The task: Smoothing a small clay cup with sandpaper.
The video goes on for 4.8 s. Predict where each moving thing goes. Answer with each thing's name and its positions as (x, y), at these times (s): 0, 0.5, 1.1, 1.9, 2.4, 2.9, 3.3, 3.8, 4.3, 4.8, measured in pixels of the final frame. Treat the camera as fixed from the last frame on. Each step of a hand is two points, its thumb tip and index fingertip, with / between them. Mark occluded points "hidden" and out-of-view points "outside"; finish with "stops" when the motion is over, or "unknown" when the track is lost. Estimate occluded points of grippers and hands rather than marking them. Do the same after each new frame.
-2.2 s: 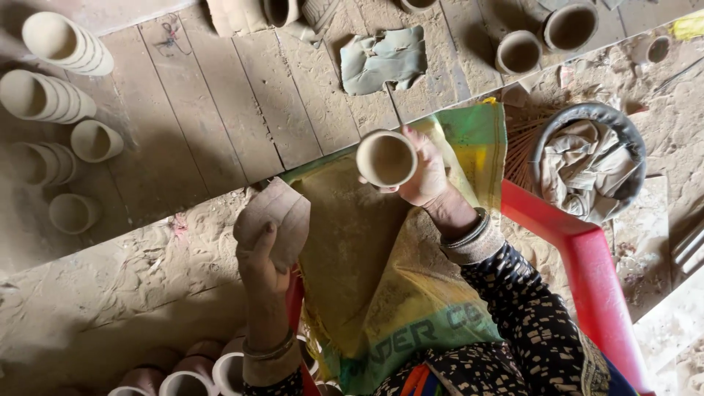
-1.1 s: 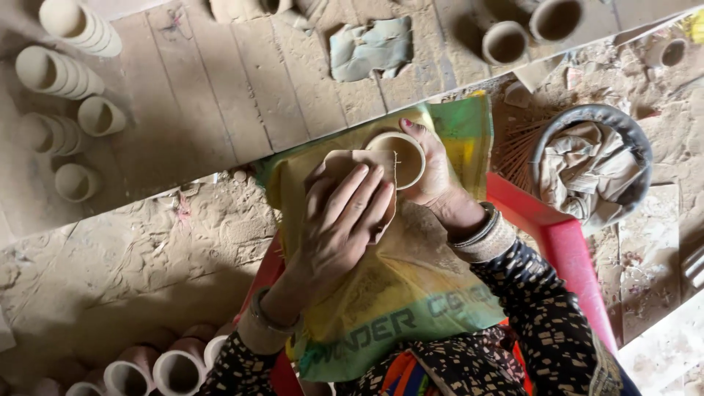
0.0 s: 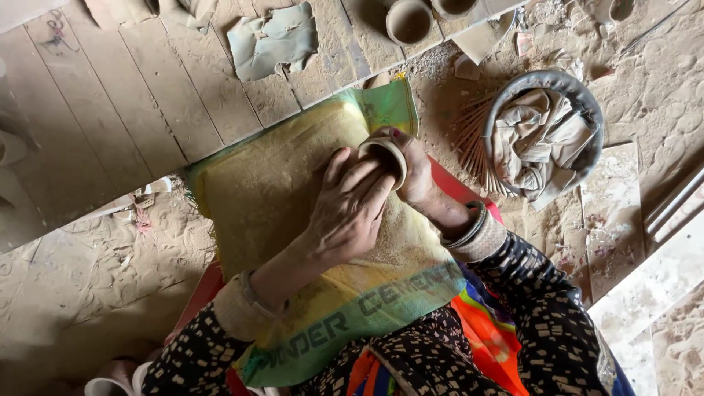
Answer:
small ribbed clay cup: (386, 162) (393, 158) (389, 157) (387, 157) (388, 155) (405, 165) (413, 100) (345, 173) (406, 185) (388, 160)
pinkish-brown sandpaper piece: (357, 176) hidden hidden hidden hidden (266, 180) (253, 172) (320, 149) (271, 194) (278, 201)
left hand: (383, 200)/(389, 175) (389, 192)/(400, 169) (385, 195)/(393, 170) (388, 184)/(389, 170) (384, 179)/(393, 172) (271, 175)/(273, 149) (249, 167)/(247, 136) (303, 170)/(307, 131) (242, 195)/(247, 159) (269, 207)/(265, 177)
right hand: (401, 131)/(371, 139) (408, 134)/(382, 136) (387, 144)/(381, 136) (385, 144)/(384, 133) (395, 133)/(377, 137) (414, 127)/(374, 157) (406, 125)/(396, 99) (352, 192)/(331, 181) (411, 140)/(378, 176) (409, 130)/(364, 141)

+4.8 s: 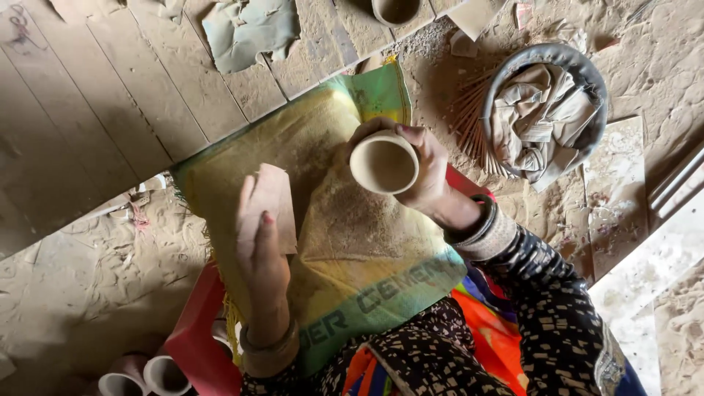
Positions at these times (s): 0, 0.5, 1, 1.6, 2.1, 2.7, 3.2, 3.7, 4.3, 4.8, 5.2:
small ribbed clay cup: (384, 163) (386, 169) (389, 162) (387, 165) (382, 167) (400, 173) (389, 147) (362, 162) (341, 175) (352, 187) (358, 185)
pinkish-brown sandpaper piece: (269, 209) (320, 188) (321, 176) (327, 181) (326, 192) (261, 210) (286, 203) (317, 192) (302, 189) (287, 189) (292, 187)
left hand: (260, 216)/(254, 183) (378, 215)/(382, 187) (374, 200)/(379, 171) (378, 203)/(382, 178) (371, 206)/(383, 188) (261, 227)/(263, 176) (280, 201)/(286, 167) (303, 190)/(305, 156) (302, 192)/(305, 157) (341, 203)/(324, 166) (353, 195)/(337, 159)
right hand: (406, 130)/(358, 142) (402, 137)/(361, 143) (390, 146)/(379, 138) (398, 137)/(374, 143) (390, 141)/(368, 151) (406, 132)/(369, 161) (413, 121)/(360, 133) (391, 131)/(348, 147) (361, 201)/(350, 180) (360, 205)/(347, 195) (360, 203)/(351, 195)

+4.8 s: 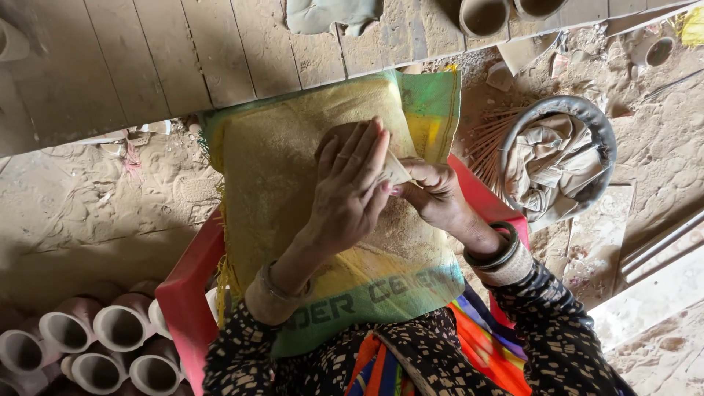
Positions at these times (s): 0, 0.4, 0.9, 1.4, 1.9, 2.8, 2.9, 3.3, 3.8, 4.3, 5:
small ribbed clay cup: (393, 169) (397, 170) (393, 167) (390, 164) (386, 170) (380, 181) (384, 182) (394, 175) (389, 172) stops
pinkish-brown sandpaper piece: (341, 148) (347, 149) (353, 149) (360, 150) hidden hidden hidden hidden hidden (362, 159) (364, 157)
left hand: (389, 178)/(387, 136) (395, 175)/(393, 136) (392, 180)/(397, 147) (367, 148)/(380, 116) (413, 190)/(416, 147) (366, 137)/(385, 107) (376, 148)/(381, 105) (395, 168)/(391, 125) (406, 191)/(405, 147) (362, 132)/(384, 106) (348, 126)/(382, 104)

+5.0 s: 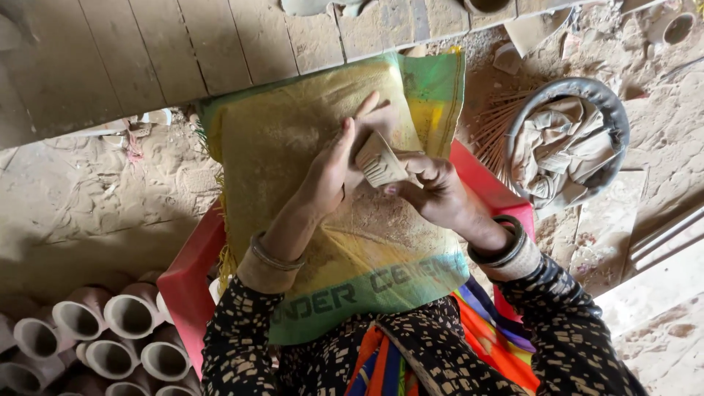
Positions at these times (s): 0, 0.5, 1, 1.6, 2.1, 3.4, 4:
small ribbed clay cup: (381, 161) (382, 163) (383, 164) (335, 162) (271, 169) (289, 182) (304, 169)
pinkish-brown sandpaper piece: (359, 148) (339, 142) (318, 136) (227, 174) (251, 182) (233, 179) (235, 182)
left hand: (341, 117)/(376, 93) (403, 157)/(403, 112) (302, 116)/(321, 76) (179, 171)/(211, 132) (226, 188)/(254, 156) (188, 174)/(232, 130) (276, 221)/(273, 176)
right hand: (389, 191)/(383, 172) (394, 180)/(388, 170) (392, 189)/(375, 179) (353, 177)/(331, 176) (288, 189)/(267, 184) (295, 204)/(288, 203) (313, 194)/(308, 192)

